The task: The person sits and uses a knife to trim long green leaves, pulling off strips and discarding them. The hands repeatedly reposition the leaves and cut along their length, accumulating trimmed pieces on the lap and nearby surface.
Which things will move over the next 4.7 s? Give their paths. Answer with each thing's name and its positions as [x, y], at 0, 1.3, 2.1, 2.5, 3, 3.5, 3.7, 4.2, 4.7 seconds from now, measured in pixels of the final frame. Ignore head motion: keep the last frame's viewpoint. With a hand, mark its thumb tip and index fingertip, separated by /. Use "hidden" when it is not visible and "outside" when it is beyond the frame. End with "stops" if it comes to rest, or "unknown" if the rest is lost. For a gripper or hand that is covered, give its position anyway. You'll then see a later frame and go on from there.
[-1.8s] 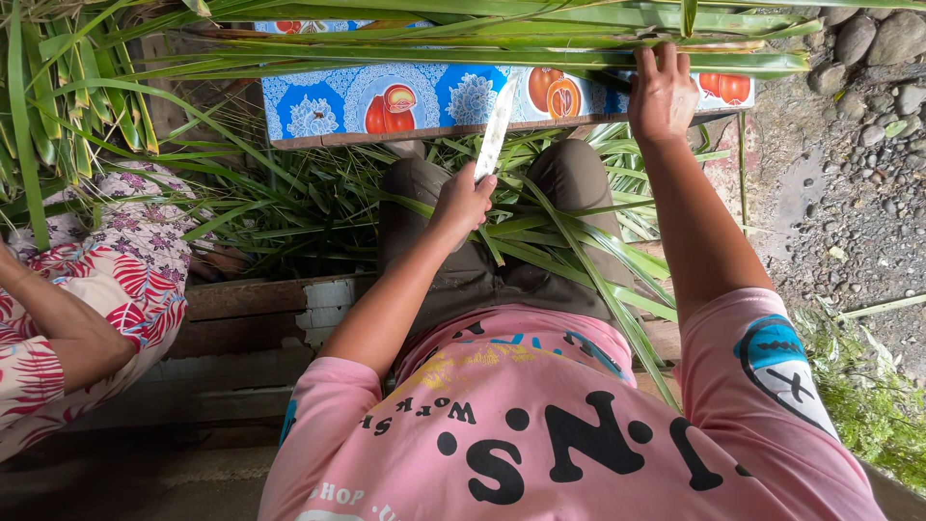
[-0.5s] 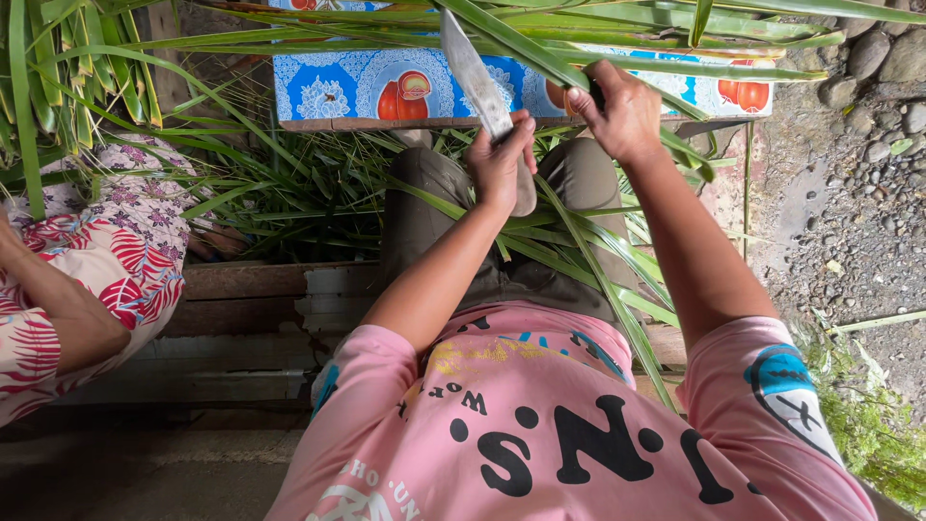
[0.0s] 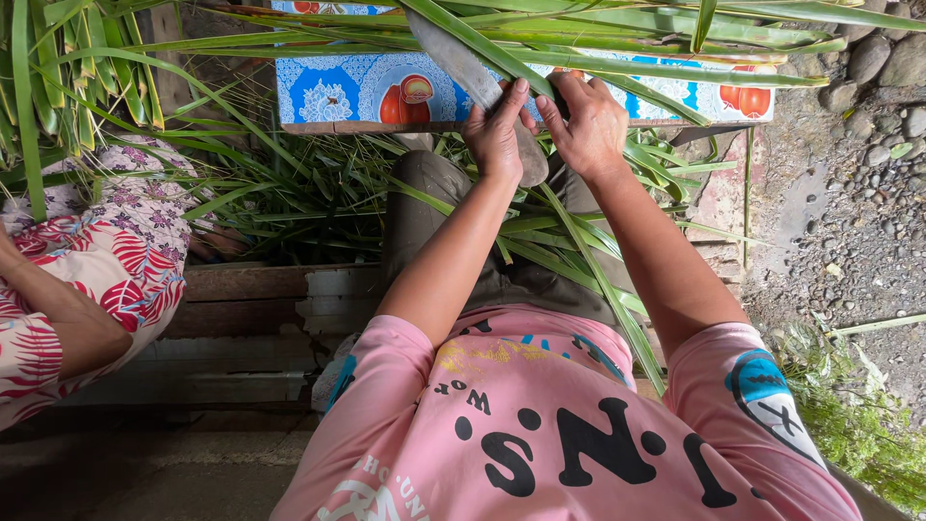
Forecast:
large knife with wooden handle: [477, 87] [468, 81] [444, 95] [473, 138] [480, 179] [516, 236] [519, 253] [516, 272] [506, 271]
long green palm leaf: [477, 43] [474, 47] [620, 60] [569, 103] [450, 126] [460, 134] [466, 136] [447, 135] [479, 139]
left hand: [522, 82]/[513, 89] [505, 83]/[499, 101] [460, 87]/[469, 92] [478, 156]/[491, 145] [479, 200]/[475, 159] [503, 253]/[506, 207] [508, 268]/[514, 214] [497, 282]/[512, 232] [486, 283]/[507, 241]
right hand: [540, 96]/[553, 82] [534, 100]/[539, 97] [635, 134]/[624, 121] [576, 154]/[566, 137] [532, 219]/[532, 232] [524, 222]/[522, 235] [515, 226]/[519, 239] [527, 250]/[536, 248] [532, 256]/[532, 256]

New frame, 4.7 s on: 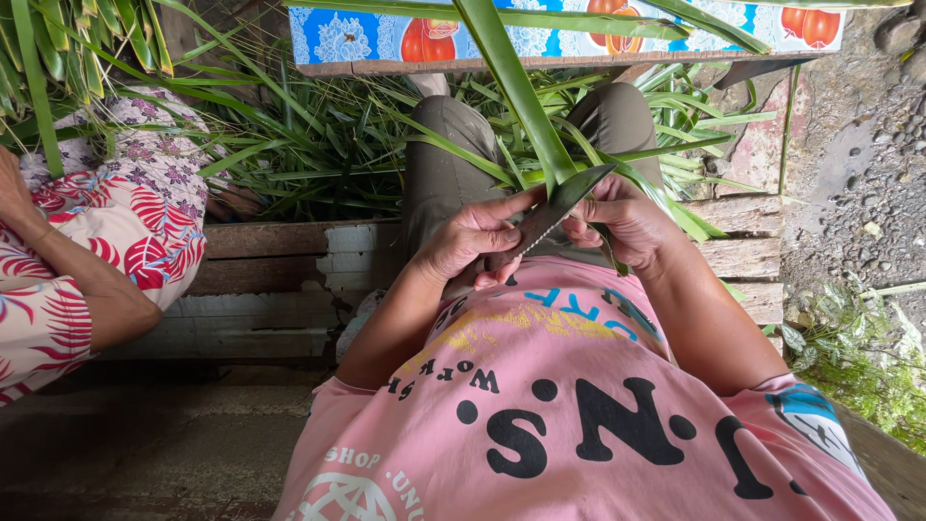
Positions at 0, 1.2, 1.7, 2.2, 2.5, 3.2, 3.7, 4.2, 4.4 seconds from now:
large knife with wooden handle: [541, 224] [556, 148] [575, 133] [538, 106] [589, 133] [573, 137] [574, 141] [546, 128] [555, 132]
long green palm leaf: [511, 80] [515, 55] [540, 53] [538, 80] [572, 85] [548, 84] [551, 88] [555, 101] [566, 111]
left hand: [519, 237]/[542, 191] [544, 172]/[537, 116] [565, 156]/[556, 101] [540, 129]/[518, 74] [584, 158]/[570, 105] [565, 160]/[552, 107] [567, 163]/[553, 105] [542, 152]/[521, 94] [549, 155]/[531, 97]
right hand: [568, 209]/[567, 209] [566, 149]/[567, 160] [587, 137]/[587, 149] [614, 155]/[602, 160] [594, 116]/[592, 130] [590, 128]/[588, 136] [586, 122]/[586, 126] [586, 130]/[581, 128] [577, 119]/[576, 126]

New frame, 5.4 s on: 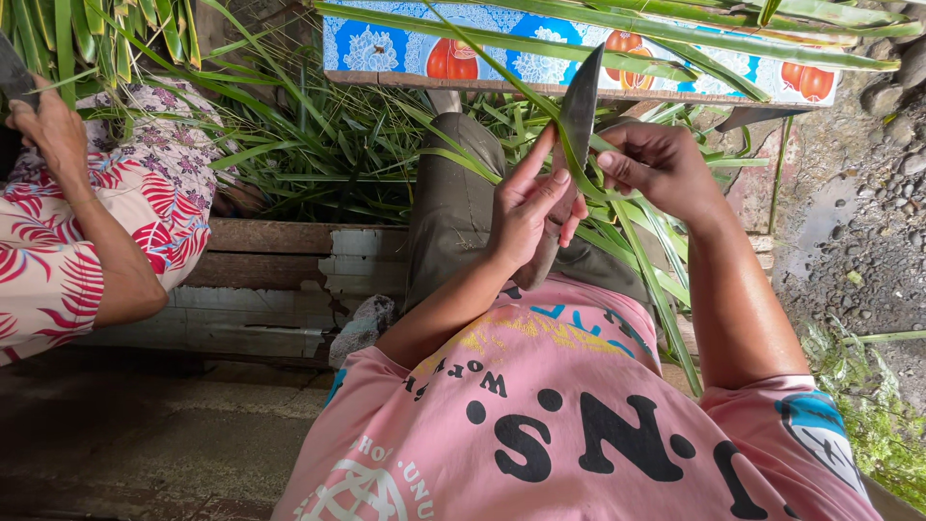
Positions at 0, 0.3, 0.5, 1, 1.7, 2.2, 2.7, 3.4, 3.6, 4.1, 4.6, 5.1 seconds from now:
large knife with wooden handle: [570, 152] [533, 135] [519, 130] [492, 123] [453, 96] [400, 88] [422, 86] [573, 156] [446, 100] [461, 98] [542, 143] [576, 182]
long green palm leaf: [596, 142] [609, 152] [629, 153] [670, 139] [557, 96] [708, 6] [544, 106] [452, 105] [417, 79] [434, 74] [493, 73] [503, 66]
left hand: [560, 175]/[547, 119] [532, 154]/[513, 101] [518, 147]/[498, 95] [493, 135]/[467, 85] [463, 124]/[424, 64] [416, 106]/[368, 60] [441, 113]/[399, 52] [549, 175]/[553, 132] [455, 129]/[447, 87] [472, 129]/[462, 89] [538, 166]/[538, 114] [564, 201]/[574, 139]
right hand: [602, 159]/[598, 162] [633, 170]/[629, 176] [668, 178]/[665, 181] [736, 169]/[732, 172] [583, 94]/[568, 114] [707, 14]/[679, 47] [615, 135]/[605, 143] [588, 161]/[587, 166] [634, 186]/[634, 194] [628, 194]/[639, 215] [603, 188]/[614, 212] [604, 187]/[604, 205]

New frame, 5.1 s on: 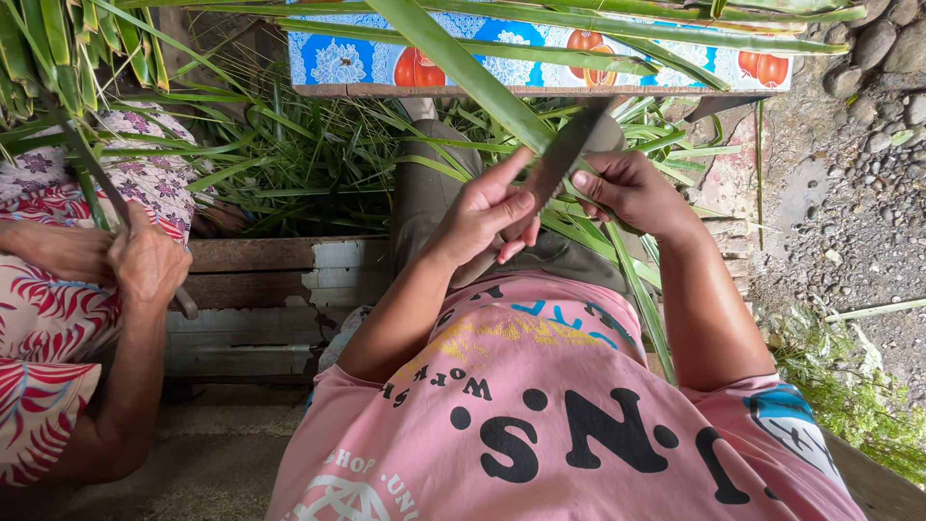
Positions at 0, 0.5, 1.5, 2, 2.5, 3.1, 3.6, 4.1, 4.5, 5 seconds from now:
large knife with wooden handle: [543, 181] [549, 209] [556, 176] [529, 144] [529, 164] [555, 155] [526, 123] [569, 172] [523, 142] [559, 173]
long green palm leaf: [463, 72] [373, 98] [385, 73] [452, 68] [469, 60] [490, 62] [510, 104] [545, 137] [524, 144] [546, 160]
left hand: [532, 200]/[537, 139] [532, 222]/[548, 169] [549, 190]/[562, 144] [523, 164]/[535, 142] [525, 179]/[530, 132] [549, 177]/[545, 130] [523, 148]/[520, 97] [565, 193]/[560, 147] [522, 166]/[514, 120] [554, 193]/[546, 148]
right hand: [570, 184]/[572, 201] [582, 188]/[610, 205] [577, 174]/[573, 183] [561, 180]/[565, 187] [566, 190]/[562, 188] [577, 183]/[565, 162] [587, 190]/[584, 198] [577, 169]/[578, 182] [595, 206]/[588, 213] [565, 172]/[568, 177]

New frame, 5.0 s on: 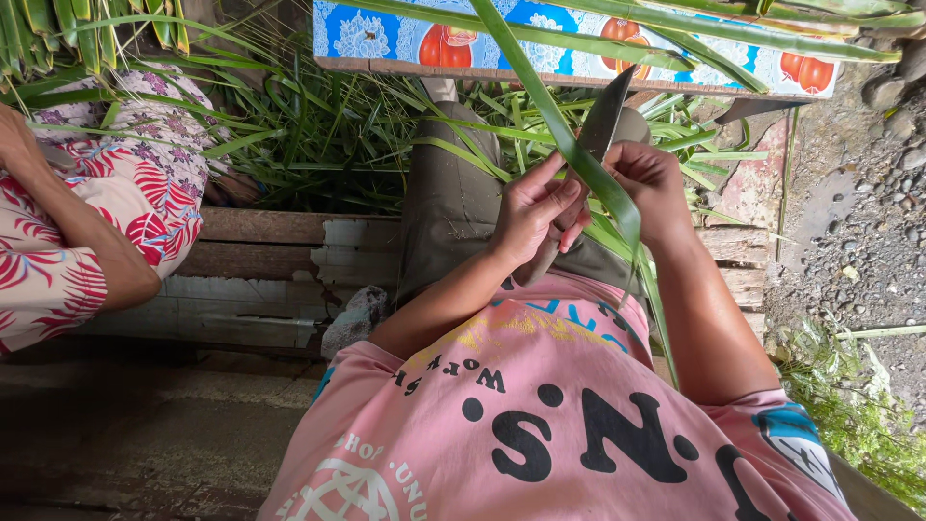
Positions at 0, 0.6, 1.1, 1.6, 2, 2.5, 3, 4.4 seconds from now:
large knife with wooden handle: [584, 162] [547, 134] [542, 127] [549, 119] [502, 106] [539, 124] [530, 124] [510, 129]
long green palm leaf: [572, 148] [568, 141] [568, 137] [575, 130] [558, 143] [564, 147] [552, 141] [612, 162]
left hand: [577, 183]/[574, 135] [546, 157]/[538, 107] [536, 149]/[526, 97] [544, 147]/[530, 93] [505, 133]/[486, 80] [536, 152]/[523, 93] [526, 151]/[514, 89] [516, 130]/[510, 81]
right hand: [590, 162]/[594, 167] [634, 190]/[619, 185] [592, 138]/[588, 142] [576, 125]/[567, 121] [605, 142]/[601, 144] [551, 106]/[547, 115] [566, 137]/[557, 140] [638, 161]/[630, 166]

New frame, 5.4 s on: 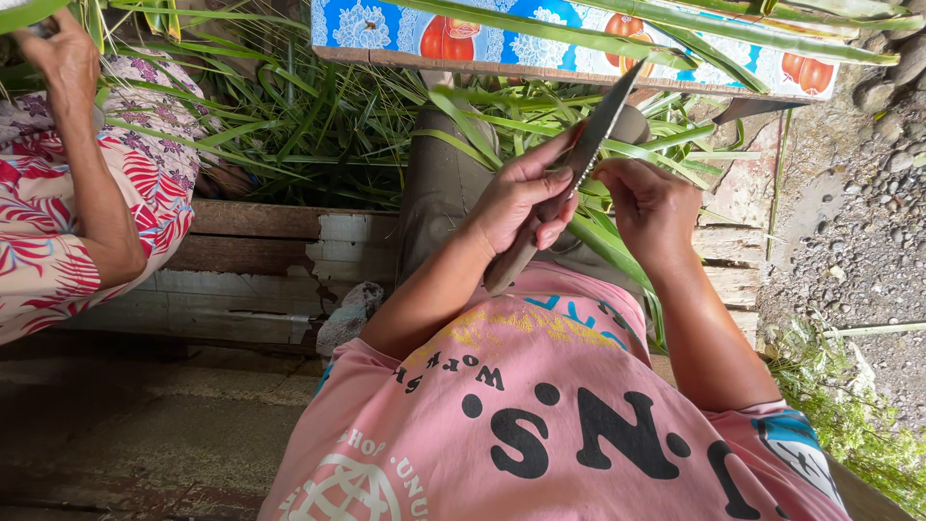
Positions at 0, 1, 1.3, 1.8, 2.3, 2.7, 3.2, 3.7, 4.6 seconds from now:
large knife with wooden handle: [574, 166] [599, 173] [577, 163] [478, 118] [545, 145] [584, 164] [537, 145] [501, 120] [508, 133]
long green palm leaf: [596, 165] [631, 147] [623, 145] [612, 169] [602, 172] [623, 146] [602, 154] [603, 179] [587, 169]
left hand: [571, 175]/[589, 127] [586, 188]/[595, 125] [570, 181]/[569, 95] [489, 125]/[465, 60] [534, 154]/[536, 97] [562, 180]/[563, 114] [532, 156]/[527, 89] [493, 137]/[484, 78] [503, 148]/[503, 92]
right hand: [606, 167]/[602, 173] [617, 157]/[605, 166] [619, 141]/[607, 154] [630, 163]/[617, 168] [617, 161]/[606, 174] [609, 143]/[602, 159] [614, 145]/[601, 153] [620, 175]/[607, 190] [603, 179]/[592, 196]

